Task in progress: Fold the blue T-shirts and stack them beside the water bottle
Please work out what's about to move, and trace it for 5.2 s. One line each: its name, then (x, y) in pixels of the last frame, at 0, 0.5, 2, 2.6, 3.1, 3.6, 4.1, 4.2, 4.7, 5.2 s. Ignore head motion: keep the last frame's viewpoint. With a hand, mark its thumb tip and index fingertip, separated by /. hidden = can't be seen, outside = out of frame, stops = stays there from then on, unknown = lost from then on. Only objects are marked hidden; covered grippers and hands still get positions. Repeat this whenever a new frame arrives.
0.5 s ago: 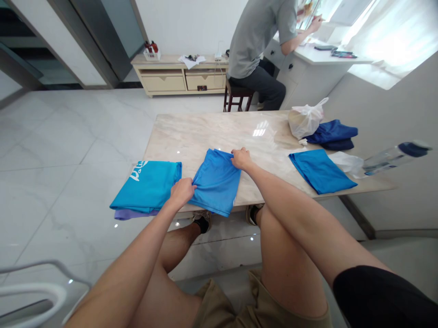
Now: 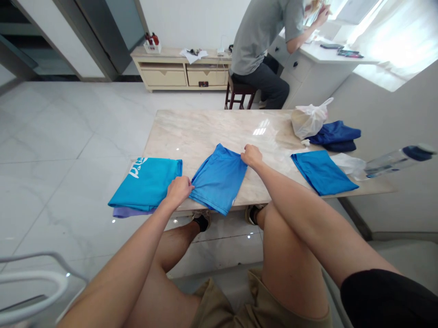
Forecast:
blue T-shirt with 2024 print: (218, 179) (225, 184) (235, 172) (248, 158) (241, 151) (243, 149) (235, 179) stops
left hand: (194, 188)/(192, 190) (211, 186)/(203, 184) (223, 158)/(215, 162) (222, 141)/(211, 145) (223, 142)/(211, 147) (220, 137)/(206, 147) (208, 159)/(201, 162) (206, 169)/(201, 171) (216, 184)/(209, 188) (212, 178)/(210, 177)
right hand: (245, 154)/(245, 150) (232, 155)/(231, 155) (249, 157)/(252, 161) (268, 132)/(266, 138) (267, 130)/(266, 135) (262, 127)/(262, 135) (254, 152)/(256, 152) (255, 159)/(257, 159) (249, 185)/(257, 183) (251, 173)/(255, 172)

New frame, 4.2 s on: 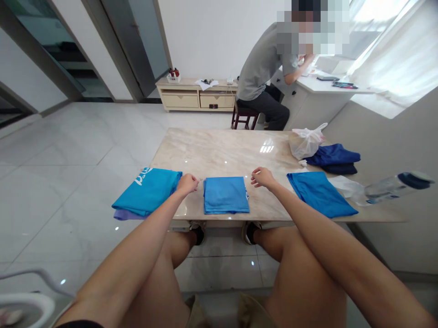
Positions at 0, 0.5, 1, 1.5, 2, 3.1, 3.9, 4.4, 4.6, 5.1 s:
blue T-shirt with 2024 print: (226, 195) (227, 194) (227, 195) (224, 196) (261, 191) (335, 185) (323, 188) (326, 195) stops
left hand: (203, 182)/(198, 184) (211, 197)/(204, 201) (208, 191)/(206, 190) (206, 186)/(203, 188) (235, 182)/(230, 181) (262, 179)/(254, 175) (237, 182)/(229, 180) (190, 196)/(186, 199) (169, 196)/(166, 196) (172, 189)/(165, 187)
right hand: (250, 176)/(251, 176) (242, 201)/(250, 200) (246, 189)/(250, 189) (234, 192)/(242, 192) (263, 174)/(268, 177) (350, 195)/(354, 198) (314, 193)/(321, 184) (221, 183)/(220, 178) (207, 201)/(207, 196) (215, 197)/(216, 193)

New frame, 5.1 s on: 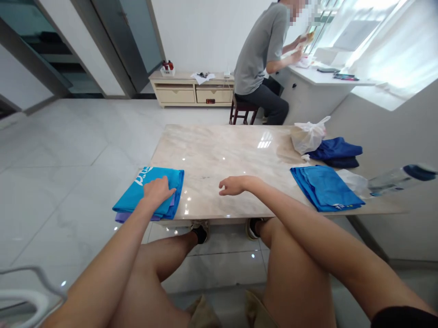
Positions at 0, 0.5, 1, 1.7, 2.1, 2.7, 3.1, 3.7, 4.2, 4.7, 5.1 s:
turquoise T-shirt with white lettering and chest logos: (148, 190) (150, 189) (169, 186) (217, 171) (220, 184) (222, 186) (225, 194) (212, 194) (226, 190) (220, 186) (223, 187)
left hand: (174, 188)/(166, 186) (162, 186)/(160, 192) (165, 162)/(172, 167) (184, 150)/(186, 149) (218, 180)/(223, 167) (217, 182)/(218, 182) (232, 192)/(227, 193) (227, 163)/(224, 165) (221, 157)/(214, 164) (179, 174)/(174, 172) (220, 185)/(218, 175)
right hand: (219, 194)/(219, 190) (221, 201)/(221, 198) (208, 188)/(208, 176) (253, 152)/(247, 148) (232, 189)/(241, 192) (245, 189)/(244, 185) (252, 154)/(249, 152) (229, 174)/(231, 175) (247, 168)/(243, 170) (263, 179)/(261, 177) (252, 179)/(250, 166)

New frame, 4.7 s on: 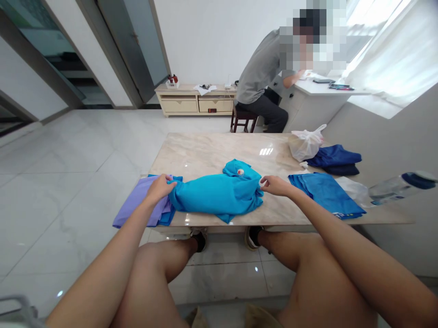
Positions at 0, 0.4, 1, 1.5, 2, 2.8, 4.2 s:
turquoise T-shirt with white lettering and chest logos: (219, 193) (223, 194) (230, 205) (230, 204) (223, 209) (219, 204) (226, 209)
left hand: (178, 181)/(173, 180) (218, 193)/(217, 183) (233, 216)/(230, 207) (239, 196)/(238, 187) (220, 196)/(218, 199) (203, 179)/(203, 176) (223, 193)/(218, 185)
right hand: (261, 187)/(259, 184) (250, 186)/(249, 173) (255, 194)/(257, 199) (251, 198)/(253, 189) (238, 190)/(230, 182) (245, 208)/(237, 199) (245, 178)/(243, 176)

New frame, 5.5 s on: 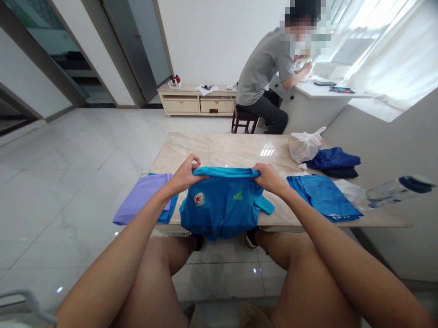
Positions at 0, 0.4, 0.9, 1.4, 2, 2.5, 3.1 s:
turquoise T-shirt with white lettering and chest logos: (222, 202) (225, 203) (225, 198) (228, 211) (235, 218) (228, 195) (218, 193)
left hand: (209, 178)/(201, 169) (201, 191)/(193, 194) (199, 174)/(188, 178) (175, 193)/(165, 193) (149, 194)/(149, 193) (149, 166)/(144, 166) (202, 181)/(200, 172)
right hand: (255, 177)/(252, 180) (261, 165)/(254, 162) (267, 158)/(264, 159) (294, 162)/(285, 161) (333, 158)/(319, 153) (288, 148)/(288, 153) (250, 173)/(249, 168)

